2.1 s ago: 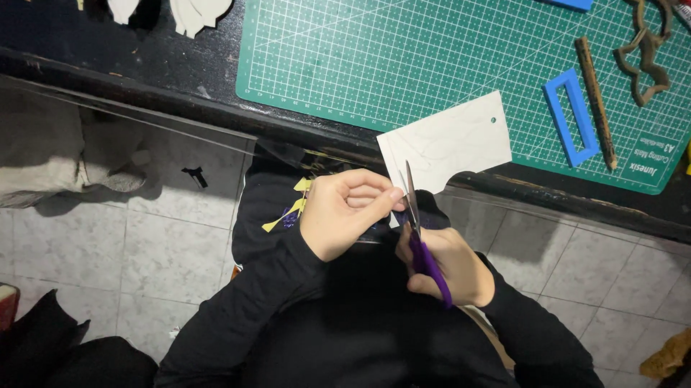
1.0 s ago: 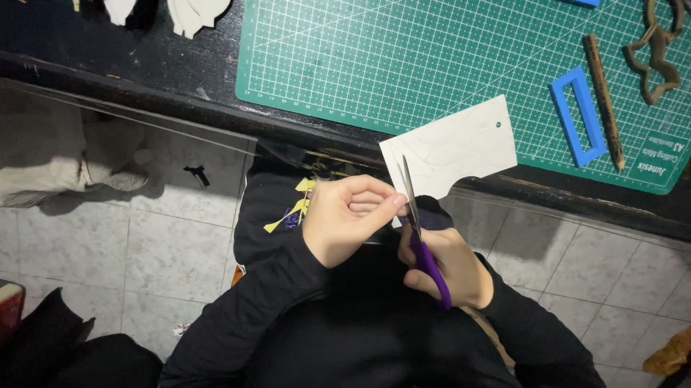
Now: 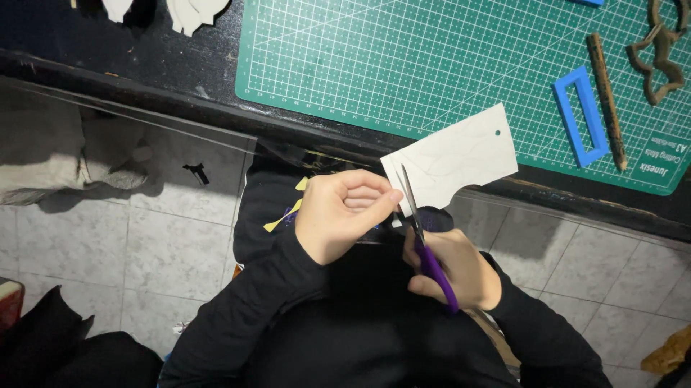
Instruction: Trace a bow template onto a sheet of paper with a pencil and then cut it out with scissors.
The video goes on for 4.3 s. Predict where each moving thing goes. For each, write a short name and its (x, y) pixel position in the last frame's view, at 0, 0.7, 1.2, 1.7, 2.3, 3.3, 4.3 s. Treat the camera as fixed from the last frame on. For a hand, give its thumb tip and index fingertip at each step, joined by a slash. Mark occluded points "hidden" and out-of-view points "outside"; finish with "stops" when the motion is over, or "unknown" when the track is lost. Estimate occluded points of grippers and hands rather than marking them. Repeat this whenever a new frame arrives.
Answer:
white sheet with traced bow outlines: (450, 155) (451, 156) (454, 160) (454, 160) (456, 165) (458, 167) (466, 170)
narrow white paper strip: hidden hidden (401, 196) (402, 198) (405, 203) (408, 206) (416, 215)
left hand: (395, 197)/(395, 195) (395, 197)/(395, 192) (394, 194)/(393, 190) (394, 195)/(393, 190) (393, 190)/(392, 186) (389, 185)/(390, 181) (395, 191)/(396, 187)

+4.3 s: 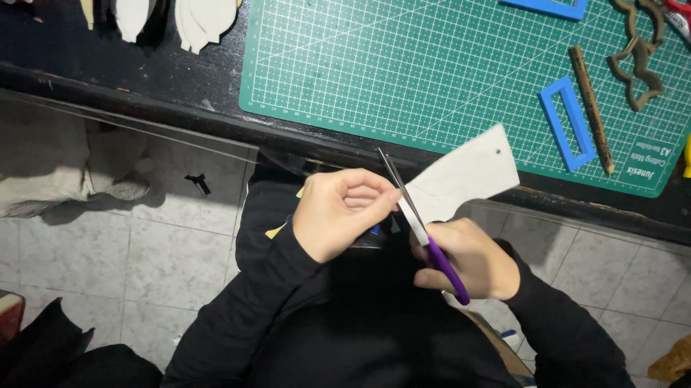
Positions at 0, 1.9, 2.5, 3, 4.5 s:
purple-handled scissors: (424, 233) (530, 227) (508, 216) (552, 188) (547, 177)
white sheet with traced bow outlines: (461, 175) (458, 168) (473, 173) (445, 147) (424, 111)
narrow white paper strip: (413, 219) hidden outside stops
left hand: (393, 195)/(393, 192) outside (446, 183)/(485, 94) (443, 216)/(447, 182) (439, 177)/(439, 160)
right hand: (412, 282)/(428, 255) (496, 274)/(507, 268) (453, 228)/(470, 231) (472, 189)/(505, 194) (467, 194)/(495, 186)

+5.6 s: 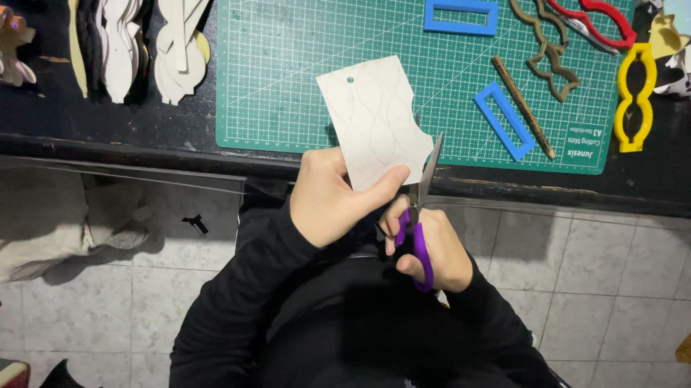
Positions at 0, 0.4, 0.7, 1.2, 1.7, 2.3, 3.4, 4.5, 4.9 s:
white sheet with traced bow outlines: (375, 124) (374, 122) (374, 122) (378, 125) (377, 122) (372, 112) (383, 118) (400, 125) (402, 126)
left hand: (401, 174)/(401, 161) (401, 174)/(401, 157) (401, 174)/(401, 159) (403, 179)/(406, 165) (404, 179)/(404, 161) (402, 176)/(385, 139) (405, 186)/(382, 143) (404, 190)/(388, 129) (403, 189)/(388, 116)
right hand: (400, 266)/(395, 233) (401, 265)/(401, 237) (399, 264)/(405, 242) (402, 267)/(404, 236) (406, 269)/(411, 238) (407, 268)/(409, 234) (409, 268)/(418, 244) (421, 267)/(429, 247) (423, 272)/(431, 249)

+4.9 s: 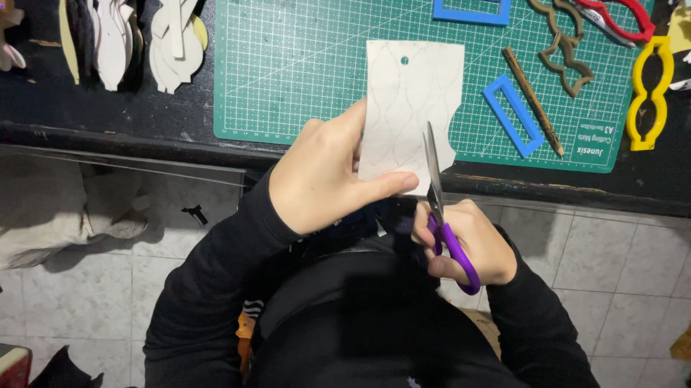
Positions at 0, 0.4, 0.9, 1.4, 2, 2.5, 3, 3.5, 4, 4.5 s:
white sheet with traced bow outlines: (410, 116) (420, 116) (419, 117) (419, 117) (416, 122) (419, 125) (414, 127) (410, 127) (410, 133) (408, 136)
left hand: (411, 182)/(397, 106) (415, 175)/(403, 93) (414, 177)/(396, 78) (415, 179)/(397, 84) (422, 184)/(409, 105) (424, 165)/(402, 89) (420, 167)/(396, 95) (421, 169)/(396, 103) (425, 160)/(417, 148) (423, 164)/(413, 152)
right hand: (428, 268)/(436, 245) (428, 272)/(430, 236) (418, 267)/(435, 240) (426, 266)/(433, 241) (425, 259)/(432, 239) (421, 259)/(419, 234) (419, 256)/(419, 233) (413, 253)/(423, 235) (427, 258)/(413, 226) (422, 254)/(417, 227)

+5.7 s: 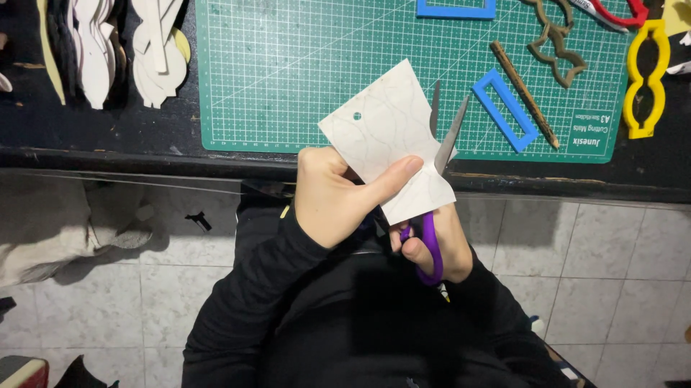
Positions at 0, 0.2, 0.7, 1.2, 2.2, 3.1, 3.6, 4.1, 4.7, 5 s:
white sheet with traced bow outlines: (390, 140) (390, 139) (391, 141) (396, 143) (395, 146) (410, 138) (448, 96) (429, 105) (442, 117) (441, 116)
left hand: (413, 168)/(411, 156) (412, 167)/(411, 153) (413, 170)/(412, 155) (416, 169)/(414, 161) (411, 171)/(408, 166) (419, 179)/(418, 148) (404, 138)/(407, 115) (410, 145)/(404, 133) (415, 149)/(399, 142) (415, 149)/(404, 138)
right hand: (405, 252)/(392, 212) (413, 251)/(397, 213) (419, 250)/(403, 219) (420, 250)/(409, 231) (419, 253)/(416, 238) (411, 237)/(413, 220) (400, 231)/(422, 216) (413, 245)/(430, 219) (435, 253)/(437, 223) (431, 253)/(439, 223)

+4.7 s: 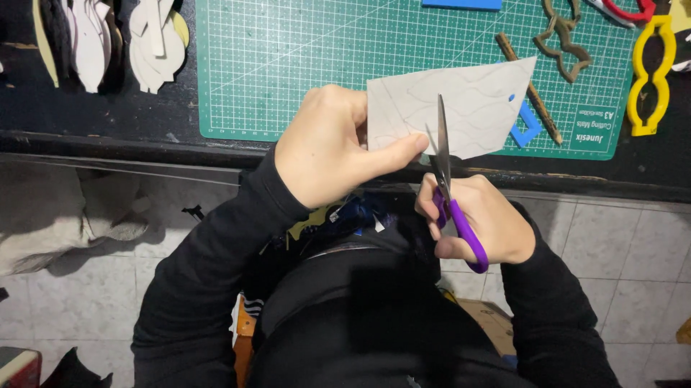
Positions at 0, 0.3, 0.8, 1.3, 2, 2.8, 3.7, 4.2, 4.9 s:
white sheet with traced bow outlines: (448, 111) (448, 111) (449, 115) (450, 116) (458, 111) (463, 109) (472, 114) (471, 112) (477, 97)
left hand: (420, 144)/(403, 136) (421, 144)/(409, 133) (422, 147)/(408, 137) (423, 148)/(409, 139) (437, 149)/(432, 132) (439, 148)/(435, 140) (447, 151)/(442, 157) (452, 162)/(446, 155) (428, 119)/(424, 98)
right hand: (436, 250)/(439, 219) (433, 249)/(441, 220) (430, 250)/(442, 220) (427, 247)/(443, 218) (421, 248)/(427, 218) (416, 237)/(420, 214) (415, 234)/(421, 210) (413, 223)/(419, 207) (429, 246)/(422, 216)

